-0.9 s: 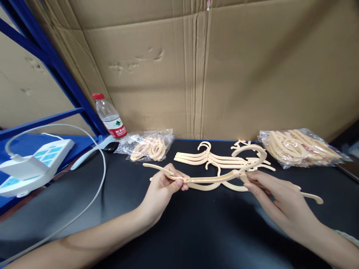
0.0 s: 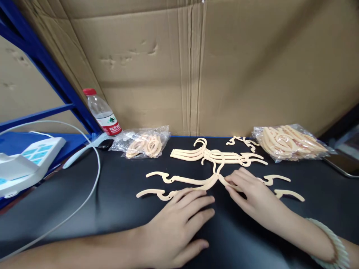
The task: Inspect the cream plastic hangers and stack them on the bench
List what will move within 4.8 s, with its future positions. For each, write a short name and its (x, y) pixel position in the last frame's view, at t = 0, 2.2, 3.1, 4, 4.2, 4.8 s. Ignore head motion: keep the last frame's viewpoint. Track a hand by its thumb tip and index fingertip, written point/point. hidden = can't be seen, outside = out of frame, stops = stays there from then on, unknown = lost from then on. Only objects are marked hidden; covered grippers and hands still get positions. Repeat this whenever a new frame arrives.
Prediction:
cream plastic hanger: (218, 178) (214, 171) stops
cream plastic hanger: (204, 155) (204, 155) (204, 155) (204, 155) (205, 155) (212, 131)
small cream hanger end piece: (245, 140) (246, 138) (245, 130) (178, 160) (173, 158) (167, 152)
left hand: (203, 242)/(216, 214) (199, 219)/(222, 208) (196, 204)/(209, 204) (193, 177)/(188, 184) (187, 173)/(182, 178) (184, 167)/(182, 167)
right hand: (229, 186)/(226, 191) (253, 137)/(249, 139) (247, 128)/(246, 132) (206, 152)/(204, 153) (221, 161)/(221, 163) (228, 141)/(229, 143)

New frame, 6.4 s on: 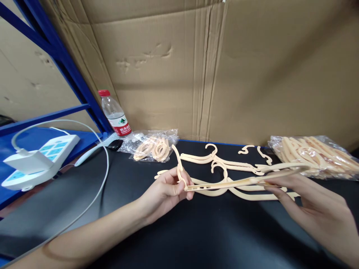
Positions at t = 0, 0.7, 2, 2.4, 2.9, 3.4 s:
cream plastic hanger: (254, 180) (247, 184) (225, 184) (227, 188) (227, 183) (227, 182)
small cream hanger end piece: (180, 166) (174, 170) (165, 193) (166, 188) (170, 176) (170, 176)
left hand: (191, 184)/(187, 185) (192, 185)/(183, 189) (204, 252)/(222, 219) (209, 255)/(223, 207) (208, 243)/(220, 197) (207, 240)/(220, 198)
right hand: (274, 188)/(266, 185) (277, 193)/(266, 190) (249, 200)/(242, 204) (257, 202)/(250, 207) (257, 197)/(243, 186) (256, 194)/(244, 185)

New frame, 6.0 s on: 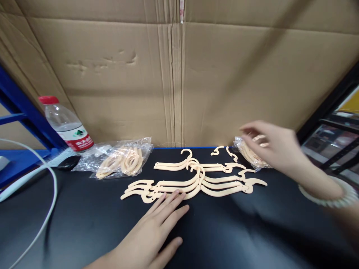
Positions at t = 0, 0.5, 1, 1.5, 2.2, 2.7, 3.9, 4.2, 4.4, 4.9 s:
cream plastic hanger: (189, 163) (189, 163) (189, 163) (189, 163) (190, 161) (201, 140) (224, 188) (223, 187) (222, 193) (221, 200)
small cream hanger end piece: (232, 154) (230, 153) (220, 152) (167, 207) (153, 197) (153, 195) (150, 187) stops
left hand: (175, 236)/(192, 208) (174, 235)/(191, 210) (172, 227)/(188, 205) (180, 209)/(176, 220) (171, 202)/(167, 209) (169, 203)/(166, 211) (162, 200)/(160, 205) (162, 202)/(160, 210) (163, 203)/(158, 210) (163, 201)/(154, 208)

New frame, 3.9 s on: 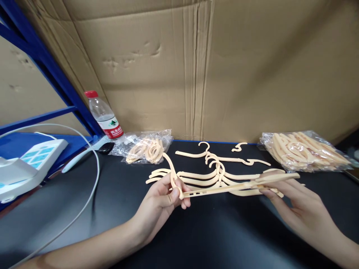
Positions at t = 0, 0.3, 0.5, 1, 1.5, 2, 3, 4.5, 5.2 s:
cream plastic hanger: (251, 185) (250, 183) (248, 190) (246, 197) (235, 177) (222, 179) (225, 181) (225, 188) (225, 188)
small cream hanger end piece: (173, 174) (174, 175) (173, 175) (171, 175) (158, 176) (159, 200) (168, 186) (160, 191) (160, 191)
small cream hanger end piece: (238, 146) (238, 146) (238, 146) (238, 146) (238, 146) (238, 146) (238, 146) (239, 144) (185, 193)
left hand: (185, 187)/(183, 192) (185, 188)/(183, 196) (186, 190)/(181, 195) (185, 189)/(176, 194) (182, 183)/(174, 187) (203, 248)/(226, 248) (203, 232)/(210, 191) (202, 257)/(229, 233) (200, 198)/(195, 198)
right hand: (265, 190)/(257, 187) (266, 192)/(257, 188) (270, 195)/(258, 190) (267, 202)/(254, 197) (263, 203)/(252, 191) (250, 199)/(239, 193) (243, 192)/(236, 172) (236, 145)/(232, 148) (214, 213)/(203, 211)

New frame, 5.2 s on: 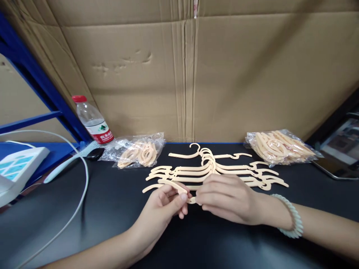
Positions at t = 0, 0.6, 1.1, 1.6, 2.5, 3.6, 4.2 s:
cream plastic hanger: (199, 153) (199, 151) (208, 134) (234, 170) (238, 176) (227, 163) (216, 183)
small cream hanger end piece: (179, 190) (173, 185) (172, 180) (160, 171) (165, 174) (153, 192) (158, 207)
left hand: (193, 192)/(189, 195) (187, 186)/(180, 196) (190, 191)/(186, 196) (177, 182)/(174, 184) (180, 189)/(177, 193) (182, 190)/(170, 196) (202, 256)/(213, 206)
right hand: (206, 205)/(197, 204) (214, 152)/(215, 154) (221, 142)/(219, 141) (243, 173)/(237, 172) (251, 178)/(246, 179) (248, 184)/(242, 176) (235, 193)/(234, 199)

